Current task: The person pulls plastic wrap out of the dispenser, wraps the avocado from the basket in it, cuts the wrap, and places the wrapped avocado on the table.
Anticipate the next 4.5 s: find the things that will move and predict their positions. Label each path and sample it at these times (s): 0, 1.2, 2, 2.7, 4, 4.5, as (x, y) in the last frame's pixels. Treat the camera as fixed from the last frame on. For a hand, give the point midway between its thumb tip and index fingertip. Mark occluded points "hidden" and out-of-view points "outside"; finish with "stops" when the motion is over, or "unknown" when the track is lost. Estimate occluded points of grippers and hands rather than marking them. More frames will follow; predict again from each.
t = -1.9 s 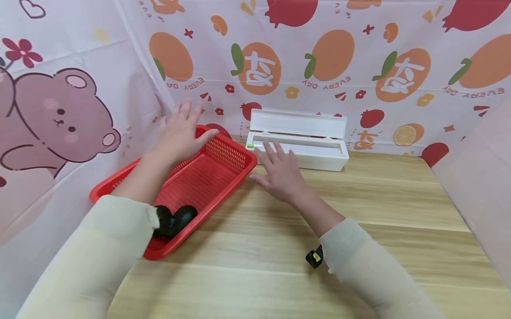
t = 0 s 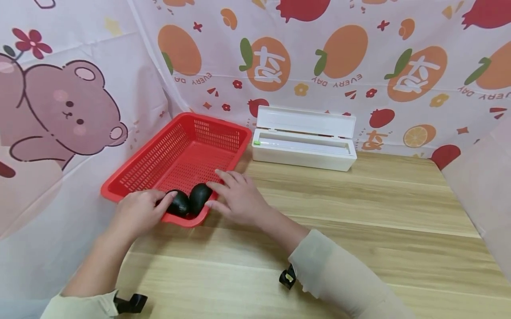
red plastic basket: (180, 167) (185, 153) (189, 151) (188, 151) stops
left hand: (155, 204) (167, 184) (171, 177) (177, 174) (267, 147) (264, 148)
right hand: (192, 195) (190, 202) (195, 196) (230, 176) (322, 151) (327, 154)

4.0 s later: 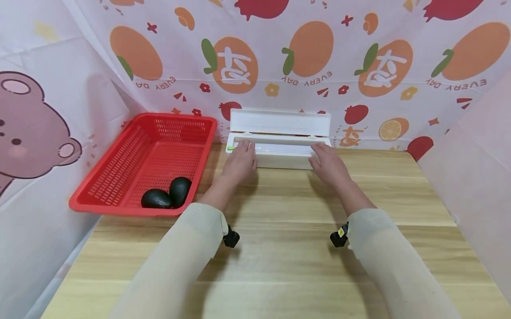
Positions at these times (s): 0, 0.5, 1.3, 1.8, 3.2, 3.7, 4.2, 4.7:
left hand: (241, 151) (238, 153) (233, 151) (230, 153) (231, 144) stops
right hand: (297, 152) (304, 155) (309, 153) (307, 151) (306, 149) stops

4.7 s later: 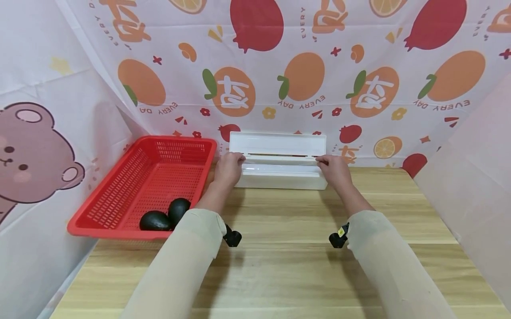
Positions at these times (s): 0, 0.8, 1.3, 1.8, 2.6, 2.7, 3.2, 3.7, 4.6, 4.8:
sheet of clear plastic wrap: (280, 165) (281, 164) (282, 163) (281, 162) (281, 160) (282, 160) (281, 157) (282, 155) (282, 151) (282, 149)
left hand: (231, 161) (233, 160) (231, 159) (227, 155) (227, 150) (227, 149) (226, 146) (225, 141) (226, 130) (226, 128)
right hand: (304, 162) (305, 161) (306, 160) (307, 158) (311, 153) (312, 153) (313, 148) (314, 143) (316, 134) (317, 132)

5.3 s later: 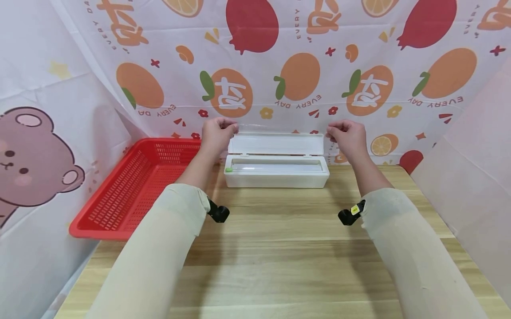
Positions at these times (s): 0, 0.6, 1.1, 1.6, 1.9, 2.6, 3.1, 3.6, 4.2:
sheet of clear plastic wrap: (281, 146) (281, 142) (282, 138) (281, 134) (281, 132) (282, 124) (283, 119) (283, 114) (283, 107)
left hand: (224, 123) (223, 116) (223, 109) (221, 100) (221, 95) (220, 81) (218, 71) (215, 61) (212, 48)
right hand: (315, 126) (317, 120) (320, 112) (321, 102) (322, 98) (326, 84) (330, 74) (333, 63) (336, 46)

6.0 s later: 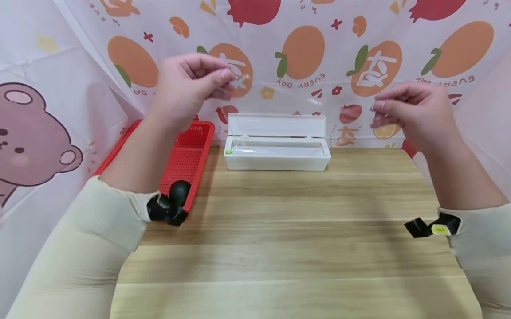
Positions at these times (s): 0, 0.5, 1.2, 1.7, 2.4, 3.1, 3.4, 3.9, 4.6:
sheet of clear plastic wrap: (294, 122) (283, 176) (278, 206) (278, 202) (278, 205) (279, 206) (278, 206) (275, 208) (275, 208)
left hand: (217, 71) (231, 184) (229, 249) (225, 233) (228, 222) (237, 226) (235, 220) (219, 204) (159, 193)
right hand: (364, 102) (313, 193) (301, 246) (302, 242) (304, 255) (305, 253) (303, 251) (301, 257) (301, 257)

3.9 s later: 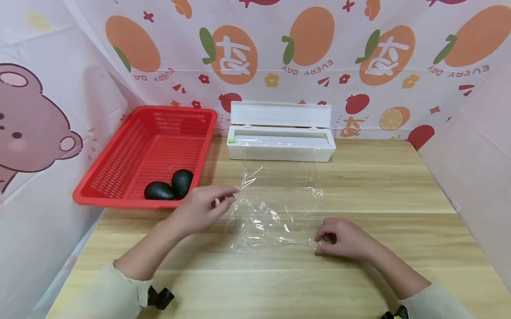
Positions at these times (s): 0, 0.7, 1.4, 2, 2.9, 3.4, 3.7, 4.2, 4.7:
dark green avocado: (159, 191) (162, 187) (163, 189) (159, 153) (283, 210) stops
left hand: (222, 196) (161, 184) (159, 196) (159, 152) (277, 215) (278, 218) (278, 217) (278, 217) (276, 207)
right hand: (304, 249) (304, 249) (305, 248) (305, 249) (305, 248) (305, 248) (304, 247) (294, 243) (284, 243)

